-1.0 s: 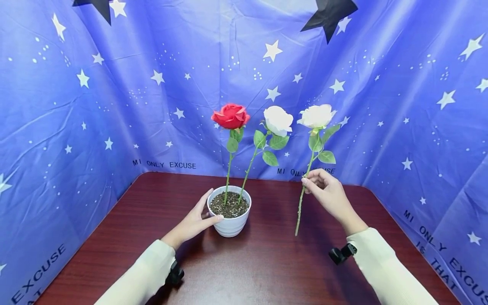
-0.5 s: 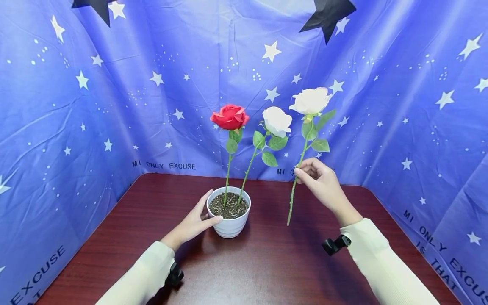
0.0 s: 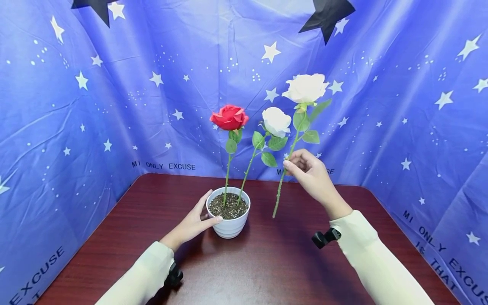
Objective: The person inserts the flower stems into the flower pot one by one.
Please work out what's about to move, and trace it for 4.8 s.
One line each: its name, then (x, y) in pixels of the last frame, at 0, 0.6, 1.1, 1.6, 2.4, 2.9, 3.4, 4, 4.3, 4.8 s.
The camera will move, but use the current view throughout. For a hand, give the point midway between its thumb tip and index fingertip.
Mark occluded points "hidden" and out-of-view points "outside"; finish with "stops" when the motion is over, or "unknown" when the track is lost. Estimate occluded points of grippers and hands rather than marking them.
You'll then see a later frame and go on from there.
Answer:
large cream-white rose with stem: (297, 136) (272, 131) (255, 138) (245, 148) (237, 157) (235, 159) stops
right hand: (290, 163) (264, 160) (247, 164) (241, 173) (233, 181) (231, 184) (232, 186) (229, 187) (228, 191) (232, 189)

